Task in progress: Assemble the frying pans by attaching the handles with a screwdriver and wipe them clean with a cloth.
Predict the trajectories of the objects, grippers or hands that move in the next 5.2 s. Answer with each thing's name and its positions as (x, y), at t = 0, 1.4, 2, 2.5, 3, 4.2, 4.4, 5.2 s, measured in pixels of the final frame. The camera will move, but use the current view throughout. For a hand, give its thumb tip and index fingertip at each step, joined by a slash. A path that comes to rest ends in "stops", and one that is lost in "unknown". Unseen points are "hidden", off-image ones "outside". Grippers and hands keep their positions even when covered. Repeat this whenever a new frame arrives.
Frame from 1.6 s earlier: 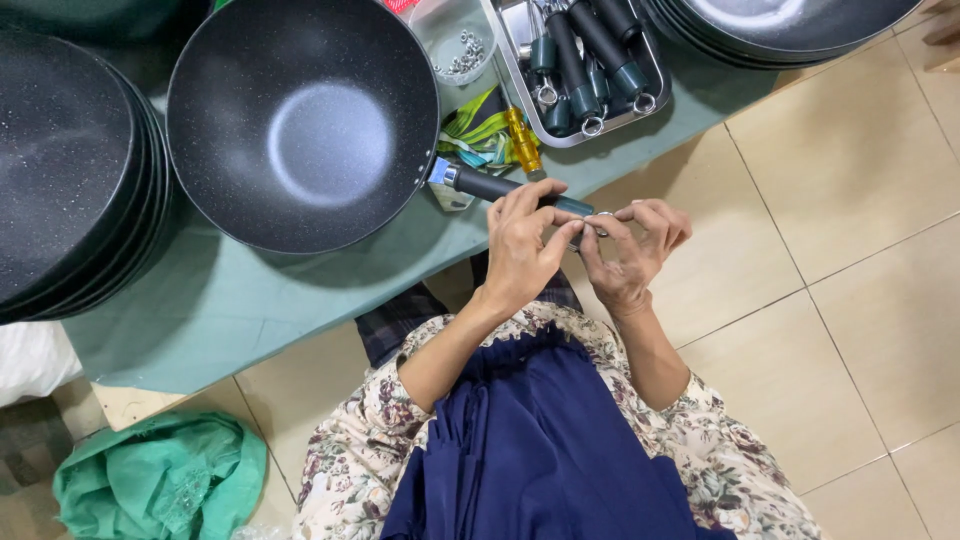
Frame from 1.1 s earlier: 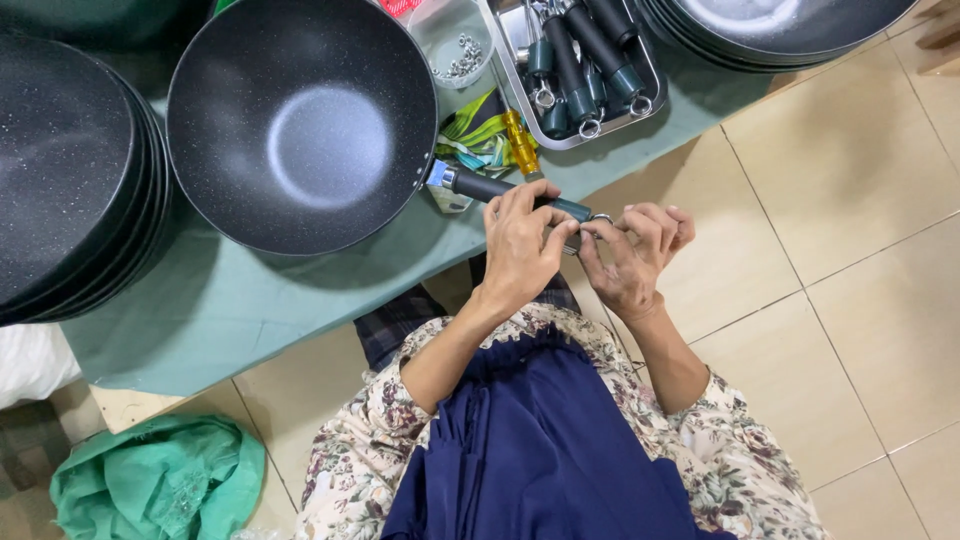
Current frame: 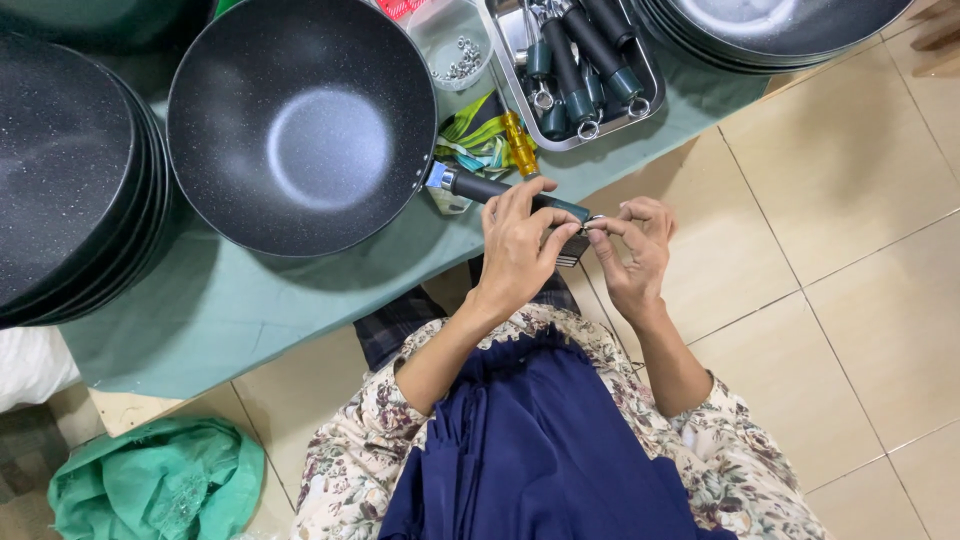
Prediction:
green wok with black interior and handle: (303, 126) (303, 126) (303, 126) (303, 126) (303, 126) (312, 145) stops
green and yellow patterned cloth: (474, 143) (461, 129) (497, 219) (509, 264) (505, 290) (551, 199) (509, 186) (465, 156)
left hand: (575, 225)/(572, 224) (483, 229)/(483, 212) (464, 190)/(460, 188) (502, 267)/(494, 249) (470, 289)/(497, 277) (387, 239)/(399, 232) (389, 238)/(402, 232) (394, 235)/(402, 225)
right hand: (594, 227)/(594, 226) (476, 153)/(462, 146) (519, 221)/(507, 213) (551, 284)/(533, 268) (513, 311)/(522, 250) (536, 219)/(526, 182) (493, 201)/(487, 150) (495, 180)/(463, 131)

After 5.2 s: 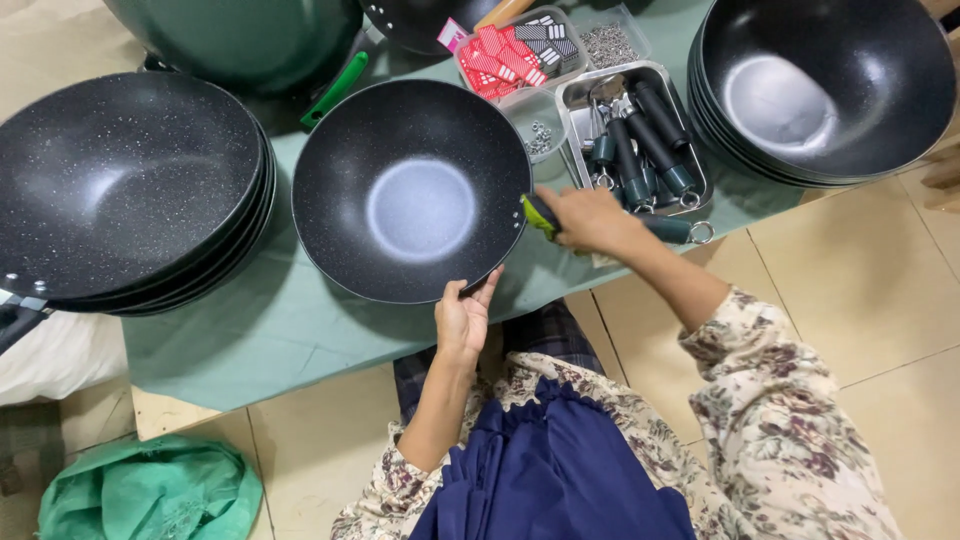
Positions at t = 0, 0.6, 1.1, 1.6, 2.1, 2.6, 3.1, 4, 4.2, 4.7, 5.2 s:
green and yellow patterned cloth: (543, 218) (660, 245) (647, 241) (552, 213) (635, 223) (531, 214) (646, 235) (498, 201) (441, 216) (438, 155) (418, 226)
left hand: (465, 278)/(471, 271) (465, 279)/(471, 268) (462, 279)/(471, 266) (462, 278)/(472, 267) (466, 280)/(476, 268) (463, 279)/(473, 267) (462, 279)/(474, 269) (366, 295)/(331, 299) (335, 305)/(294, 301) (345, 296)/(317, 278) (344, 291)/(310, 273)
right hand: (560, 242)/(536, 197) (625, 249)/(616, 204) (606, 250)/(599, 211) (569, 236)/(555, 193) (647, 238)/(640, 196) (551, 235)/(536, 192) (649, 249)/(634, 201) (502, 220)/(471, 138) (449, 211)/(426, 153) (427, 218)/(425, 178) (423, 291)/(421, 259)

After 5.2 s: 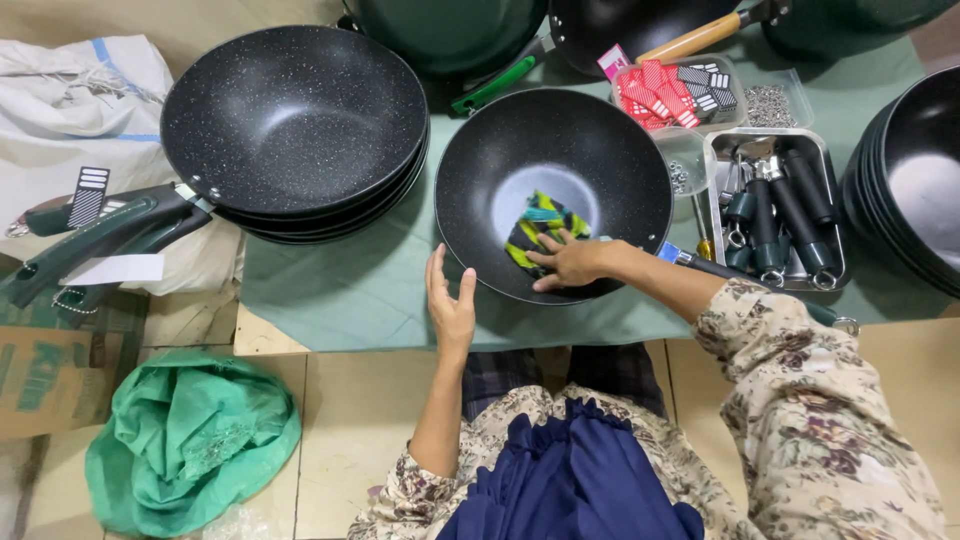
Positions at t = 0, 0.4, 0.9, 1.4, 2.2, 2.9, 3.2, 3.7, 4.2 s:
green and yellow patterned cloth: (543, 229) (530, 179) (585, 173) (561, 235) (601, 205) (591, 201) (568, 123) (479, 218) (496, 188)
right hand: (533, 291)/(531, 261) (506, 237)/(509, 204) (553, 229)/(561, 200) (545, 286)/(548, 268) (581, 255)/(583, 226) (578, 258)/(561, 231) (562, 155)/(545, 130) (468, 255)/(454, 231) (469, 227)/(463, 195)

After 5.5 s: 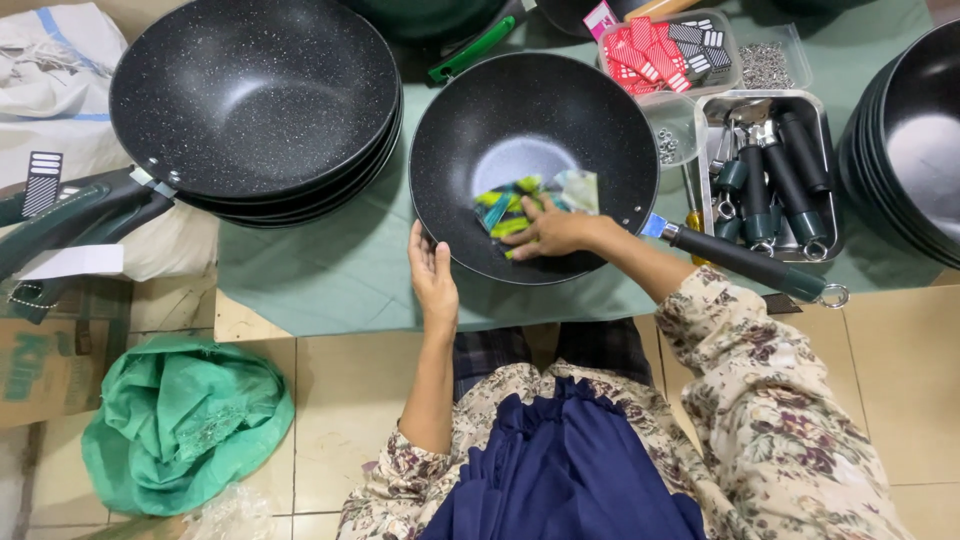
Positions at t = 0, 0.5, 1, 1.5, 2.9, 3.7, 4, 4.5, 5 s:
green and yellow patterned cloth: (531, 204) (541, 156) (555, 184) (497, 196) (513, 82) (502, 171) (482, 178) (563, 241) (615, 218)
right hand: (513, 258)/(506, 243) (515, 208)/(510, 182) (536, 231)/(526, 208) (492, 252)/(476, 225) (517, 139)/(496, 105) (491, 217)/(482, 192) (456, 221)/(457, 200) (556, 276)/(566, 265) (617, 250)/(621, 242)

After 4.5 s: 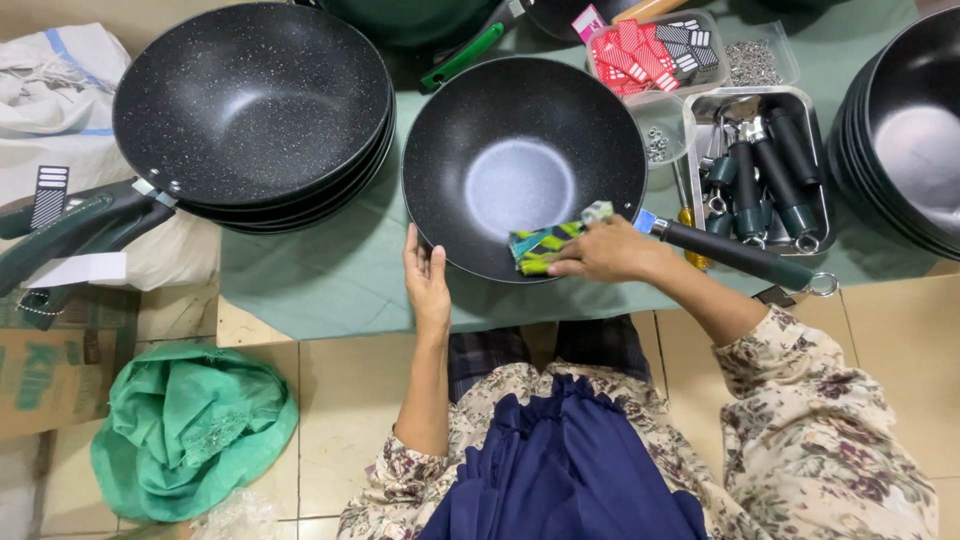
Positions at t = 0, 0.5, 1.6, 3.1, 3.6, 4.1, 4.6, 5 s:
green wok with black interior and handle: (523, 170) (524, 173) (531, 174) (538, 212) (539, 216) (538, 209) stops
green and yellow patterned cloth: (554, 241) (604, 217) (702, 256) (544, 233) (530, 172) (526, 231) (448, 176) (491, 102)
left hand: (439, 248)/(410, 226) (438, 254)/(408, 231) (464, 287)/(457, 276) (361, 286)/(363, 269) (353, 259)/(363, 260) stops
right hand: (546, 275)/(558, 265) (606, 249)/(611, 241) (732, 276)/(710, 259) (560, 271)/(560, 257) (514, 209)/(531, 181) (538, 279)/(508, 253) (458, 211)/(419, 195) (501, 118)/(493, 90)

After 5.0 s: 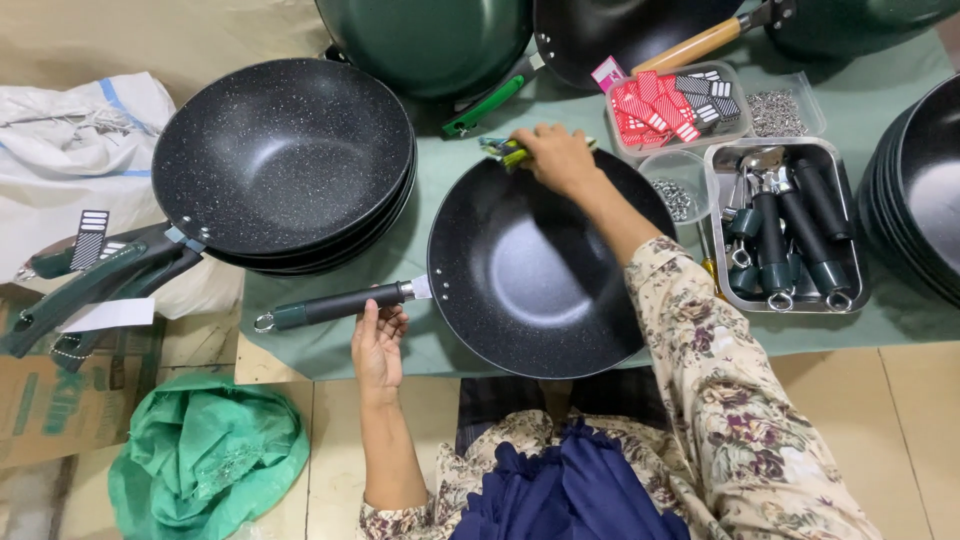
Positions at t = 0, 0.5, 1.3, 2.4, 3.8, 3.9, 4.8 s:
green wok with black interior and handle: (552, 258) (544, 254) (524, 197) (527, 260) (521, 257) stops
green and yellow patterned cloth: (511, 150) (531, 127) (615, 201) (631, 321) (525, 158) (526, 157) (455, 212)
left hand: (368, 303)/(381, 303) (365, 311)/(377, 313) (344, 290)/(354, 270) (428, 299)/(431, 294) (427, 295)/(427, 286) (426, 294)/(427, 286) (428, 292)/(428, 277)
right hand: (521, 166)/(514, 139) (546, 139)/(552, 124) (637, 197)/(634, 196) (651, 344)/(655, 310) (510, 167)/(517, 153) (511, 170)/(521, 159) (413, 254)/(419, 240)

